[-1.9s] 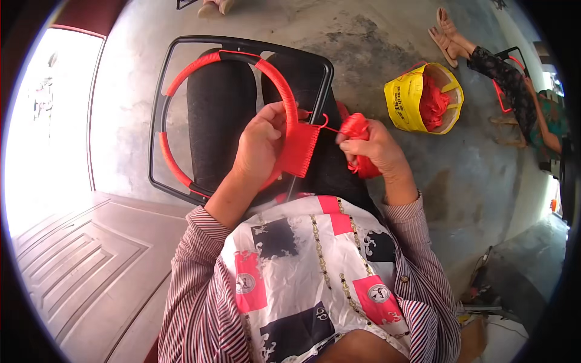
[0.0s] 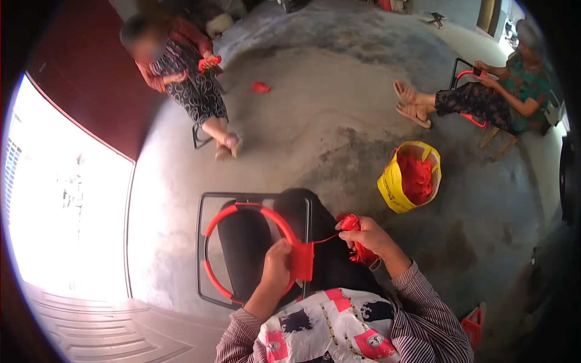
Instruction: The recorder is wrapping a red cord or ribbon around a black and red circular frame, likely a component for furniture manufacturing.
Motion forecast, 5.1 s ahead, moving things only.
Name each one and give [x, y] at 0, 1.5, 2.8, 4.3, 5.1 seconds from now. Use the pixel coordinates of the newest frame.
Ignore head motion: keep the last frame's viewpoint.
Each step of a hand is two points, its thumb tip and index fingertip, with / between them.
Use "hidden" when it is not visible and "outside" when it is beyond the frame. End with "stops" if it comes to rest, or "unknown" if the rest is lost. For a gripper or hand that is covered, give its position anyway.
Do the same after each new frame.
black metal frame with red-wrapped ring: [252, 252] [236, 257] [253, 244] [248, 246] [248, 248]
bundle of red cord: [355, 240] [280, 147] [281, 133] [272, 135] [267, 141]
left hand: [288, 245]/[298, 241] [274, 246]/[283, 241] [291, 238]/[300, 235] [285, 240]/[295, 234] [283, 239]/[295, 235]
right hand: [342, 229]/[341, 225] [272, 127]/[270, 116] [268, 113]/[266, 99] [258, 114]/[261, 101] [252, 123]/[254, 108]

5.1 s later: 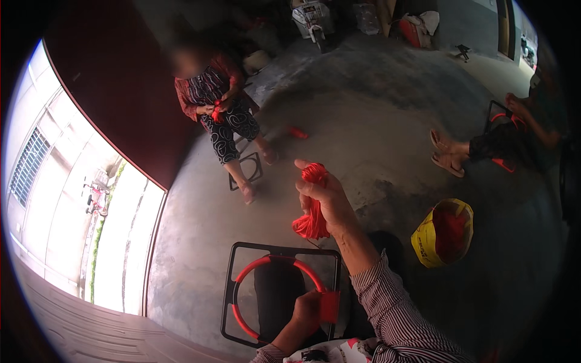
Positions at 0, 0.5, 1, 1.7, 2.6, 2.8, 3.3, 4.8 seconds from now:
bundle of red cord: [312, 201] [313, 200] [314, 202] [311, 196] [306, 202] [311, 199] [318, 204] [362, 302]
left hand: [316, 293]/[328, 290] [321, 292]/[330, 288] [321, 291]/[331, 288] [319, 293]/[329, 289] [314, 293]/[324, 289] [317, 291]/[328, 287] [321, 294]/[332, 291] [324, 301]/[334, 292]
right hand: [299, 184]/[299, 165] [298, 183]/[299, 164] [298, 184]/[298, 164] [310, 168]/[293, 154] [302, 178]/[288, 161] [307, 174]/[292, 157] [308, 178]/[295, 166] [347, 299]/[352, 299]

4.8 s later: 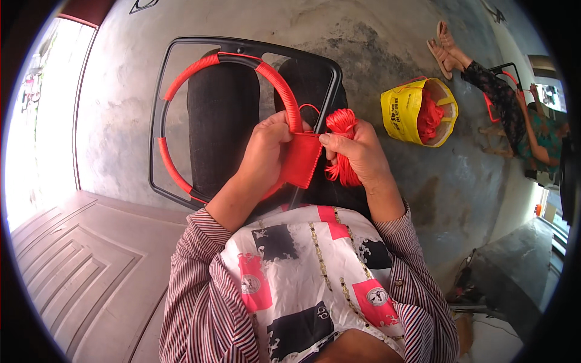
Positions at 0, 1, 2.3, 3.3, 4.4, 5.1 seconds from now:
bundle of red cord: [342, 147] [353, 150] [358, 169] [360, 169] [360, 167] [351, 160]
right hand: [324, 136]/[328, 139] [336, 141]/[341, 147] [343, 158]/[349, 164] [347, 160]/[352, 166] [348, 158]/[352, 164] [333, 149]/[329, 136]

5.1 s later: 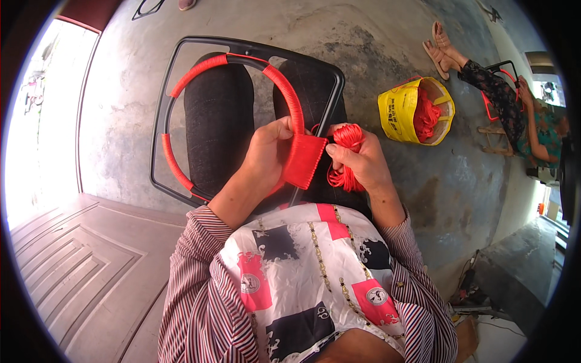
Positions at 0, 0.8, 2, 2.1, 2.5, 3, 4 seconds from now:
bundle of red cord: [347, 157] [341, 154] [308, 121] [318, 116] [353, 136] [341, 151] [362, 160]
left hand: [288, 133]/[302, 128] [293, 136]/[306, 130] [286, 122]/[309, 120] [289, 124]/[309, 123] [292, 133]/[307, 129] [294, 132]/[304, 129] [285, 128]/[315, 133]
right hand: [329, 147]/[324, 134] [320, 146]/[322, 142] [303, 125]/[313, 112] [307, 126]/[315, 116] [339, 121]/[341, 126] [322, 149]/[328, 153] [374, 131]/[367, 137]

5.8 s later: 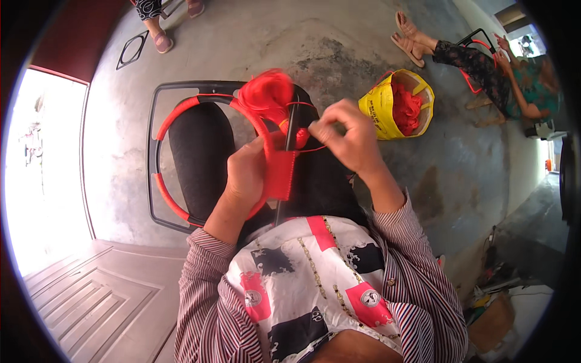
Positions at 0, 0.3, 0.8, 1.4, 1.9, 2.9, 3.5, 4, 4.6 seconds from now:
black metal frame with red-wrapped ring: [218, 159] [221, 159] [209, 166] [213, 164] [215, 164] [217, 164] [209, 165] stops
bundle of red cord: [274, 102] [293, 109] [416, 146] [311, 163] [310, 182] [306, 138] [338, 162] [406, 155] [358, 181]
left hand: [260, 140]/[289, 129] [286, 145]/[295, 145] [274, 145]/[273, 145] [276, 145]/[273, 139] [278, 138]/[278, 141] [281, 145]/[282, 152] [270, 138]/[271, 146] [274, 139]/[273, 141] [262, 135]/[264, 135]
right hand: [311, 126]/[323, 110] [328, 129]/[328, 109] [421, 129]/[414, 116] [300, 159]/[300, 144] [303, 184]/[302, 174] [298, 141]/[301, 91] [350, 153]/[349, 138] [406, 140]/[405, 137] [343, 177]/[349, 183]

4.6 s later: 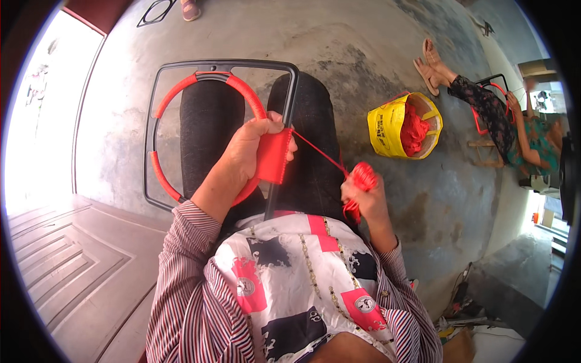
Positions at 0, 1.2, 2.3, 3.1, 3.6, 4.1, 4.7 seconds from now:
black metal frame with red-wrapped ring: [213, 140] [224, 137] [215, 139] [229, 136] [218, 136] [213, 138] [214, 143]
bundle of red cord: [360, 189] [293, 96] [363, 193] [307, 111] [336, 119] [412, 168] [352, 171]
left hand: [278, 121]/[280, 121] [284, 116]/[298, 126] [287, 122]/[289, 128] [298, 134]/[297, 133] [289, 124]/[288, 127] [283, 123]/[281, 126] [282, 131]/[280, 129]
right hand: [346, 182]/[350, 189] [317, 127]/[322, 106] [351, 184]/[361, 175] [310, 118]/[316, 67] [345, 127]/[347, 116] [421, 153]/[417, 148] [336, 163]/[339, 165]

